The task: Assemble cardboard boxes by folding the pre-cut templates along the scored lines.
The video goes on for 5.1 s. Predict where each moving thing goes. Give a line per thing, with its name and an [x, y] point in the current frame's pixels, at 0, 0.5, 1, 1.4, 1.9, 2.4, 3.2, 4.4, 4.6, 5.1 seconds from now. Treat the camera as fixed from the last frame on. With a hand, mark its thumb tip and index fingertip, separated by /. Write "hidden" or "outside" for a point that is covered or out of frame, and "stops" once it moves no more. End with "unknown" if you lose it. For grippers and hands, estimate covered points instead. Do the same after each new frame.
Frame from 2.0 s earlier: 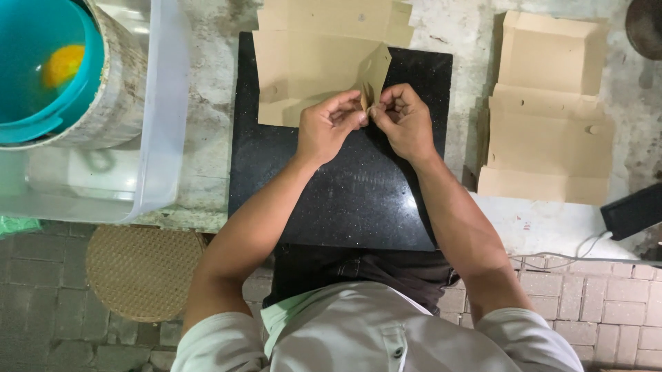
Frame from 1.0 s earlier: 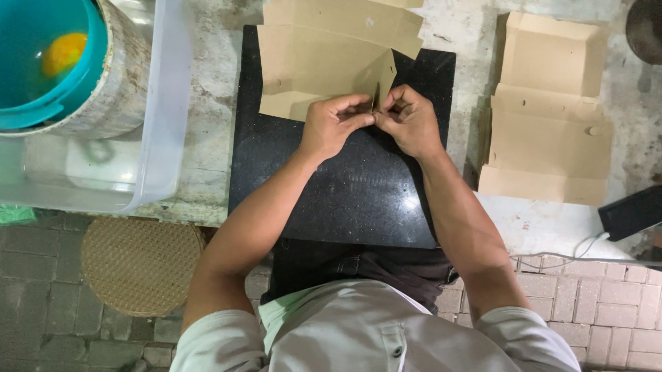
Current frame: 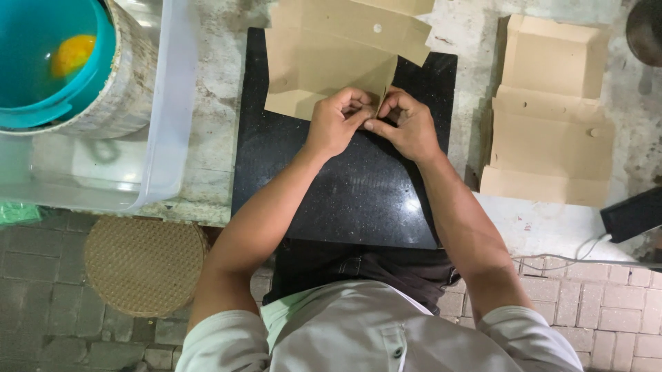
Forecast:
brown cardboard box template: [341, 50] [404, 54] [387, 45] [379, 48] [375, 44] [379, 38] [390, 38] [395, 43] [391, 49] [387, 54]
left hand: [372, 111]/[373, 101] [343, 89]/[301, 57] [342, 92]/[343, 74] [334, 88]/[336, 68] [332, 86]/[332, 67] [360, 116]/[348, 86] [370, 115]/[358, 88] [371, 113]/[358, 112] [364, 111]/[349, 109] [348, 106]/[333, 102]
right hand: [367, 124]/[380, 115] [445, 95]/[461, 97] [352, 165]/[356, 119] [359, 138]/[361, 134] [389, 108]/[390, 110] [394, 104]/[395, 96] [378, 113]/[384, 107] [372, 128]/[366, 114] [417, 103]/[421, 93] [417, 92]/[442, 61]

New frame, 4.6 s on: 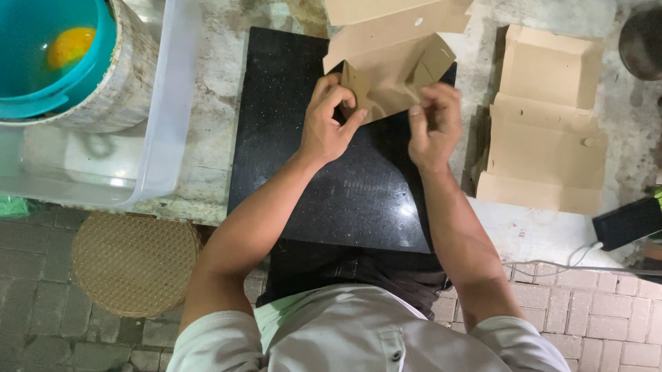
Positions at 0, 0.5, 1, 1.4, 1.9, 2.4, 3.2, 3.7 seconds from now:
brown cardboard box template: [393, 52] [390, 56] [397, 58] [332, 58] [336, 66] [342, 81] [336, 137] [341, 128]
left hand: [365, 111]/[351, 109] [349, 107]/[335, 102] [345, 94]/[340, 84] [392, 120]/[377, 92] [369, 95]/[376, 98] [382, 110]/[387, 114] [379, 120]/[380, 126] [373, 119]/[373, 128]
right hand: [417, 106]/[422, 96] [417, 94]/[443, 66] [395, 117]/[445, 71] [355, 148]/[374, 102] [389, 107]/[388, 111] [388, 110]/[387, 112] [396, 115]/[386, 115] [381, 123]/[382, 96]

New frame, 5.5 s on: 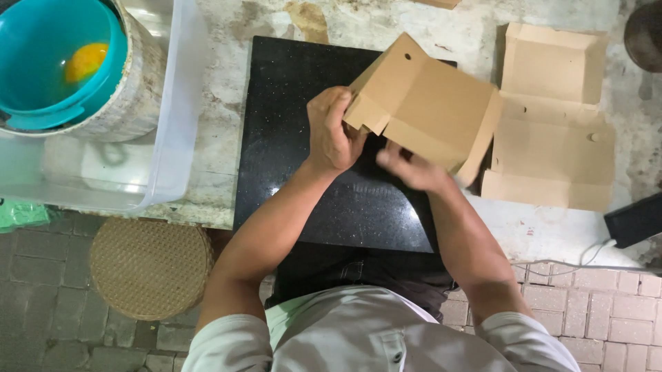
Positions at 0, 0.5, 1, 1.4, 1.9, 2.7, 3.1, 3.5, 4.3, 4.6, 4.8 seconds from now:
brown cardboard box template: [426, 109] [381, 114] [366, 111] [362, 109] [405, 78] [403, 106] [405, 115] [412, 116] [395, 82] [399, 98] [385, 95]
left hand: [372, 121]/[345, 93] [354, 116]/[329, 86] [338, 108]/[314, 78] [340, 108]/[306, 82] [383, 137]/[369, 97] [356, 116]/[359, 116] [356, 116]/[356, 118] [364, 116]/[367, 118] [358, 110]/[347, 85] [363, 124]/[359, 92] [347, 103]/[333, 76]

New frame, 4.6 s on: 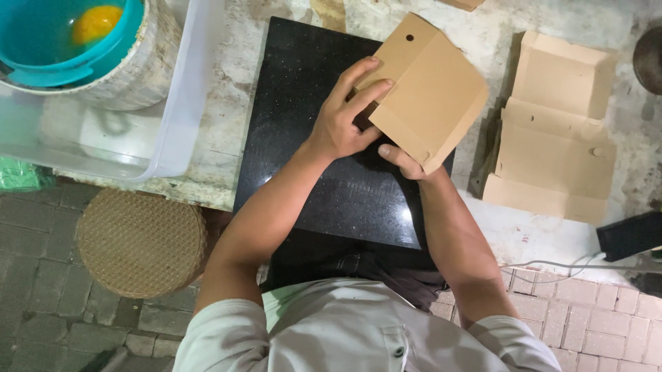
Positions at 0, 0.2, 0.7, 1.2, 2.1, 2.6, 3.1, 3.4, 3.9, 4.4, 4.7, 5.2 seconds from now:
brown cardboard box template: [424, 91] [410, 87] [386, 92] [389, 100] [373, 74] [362, 77] [360, 80] [361, 79] [424, 86] [442, 92] [413, 78] [475, 88]
left hand: [384, 114]/[386, 79] [371, 91]/[360, 61] [339, 80]/[349, 96] [363, 83]/[360, 77] [437, 89]/[441, 88] [430, 93]/[432, 99] [431, 104]/[439, 103] [426, 94]/[442, 93] [404, 88]/[392, 77] [396, 72]/[402, 56] [365, 47]/[349, 28] [424, 97]/[431, 95]
right hand: [387, 140]/[391, 107] [406, 138]/[426, 103] [468, 79]/[440, 64] [414, 94]/[445, 70] [451, 97]/[448, 95] [435, 104]/[435, 104] [437, 106]/[432, 103] [432, 103]/[437, 97] [479, 97]/[483, 83] [511, 87]/[513, 82] [459, 101]/[473, 104] [438, 97]/[445, 95]

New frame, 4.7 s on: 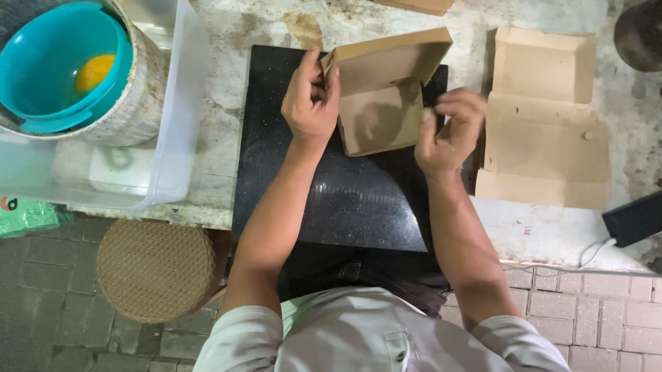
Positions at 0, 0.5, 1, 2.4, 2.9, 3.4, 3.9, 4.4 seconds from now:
brown cardboard box template: [383, 91] [441, 94] [437, 92] [374, 53] [384, 53] [404, 56] [396, 51] [479, 28]
left hand: [336, 69]/[315, 54] [393, 108]/[398, 106] [391, 109]/[395, 108] [313, 65]/[304, 51] [339, 77]/[335, 61] [387, 106]/[383, 94] [396, 107]/[388, 98] [421, 135]/[440, 124]
right hand: [428, 108]/[442, 108] [410, 106]/[418, 103] [403, 110]/[405, 109] [439, 82]/[463, 62] [414, 92]/[434, 61] [401, 102]/[401, 76] [409, 107]/[410, 71] [510, 46]/[555, 20]

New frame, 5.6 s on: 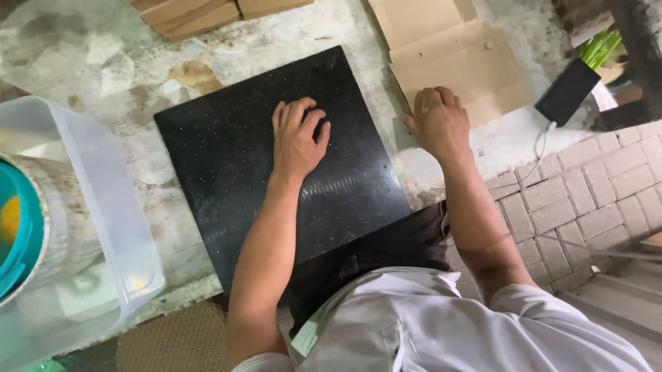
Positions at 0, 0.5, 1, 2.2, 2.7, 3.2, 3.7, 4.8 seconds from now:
brown cardboard box template: [447, 46] [457, 46] [389, 74] [239, 120] [238, 109] [240, 108] [232, 116] [284, 89]
left hand: [327, 122]/[323, 117] [326, 122]/[322, 118] [324, 129]/[312, 104] [291, 154]/[289, 162] [290, 140]/[288, 132] [293, 138]/[288, 128] [284, 135]/[286, 126] [256, 141]/[255, 164]
right hand: [408, 118]/[425, 95] [431, 97]/[456, 107] [385, 128]/[387, 127] [304, 132]/[302, 119] [295, 133]/[294, 114] [295, 137]/[303, 126] [293, 140]/[294, 132] [286, 173]/[287, 136]

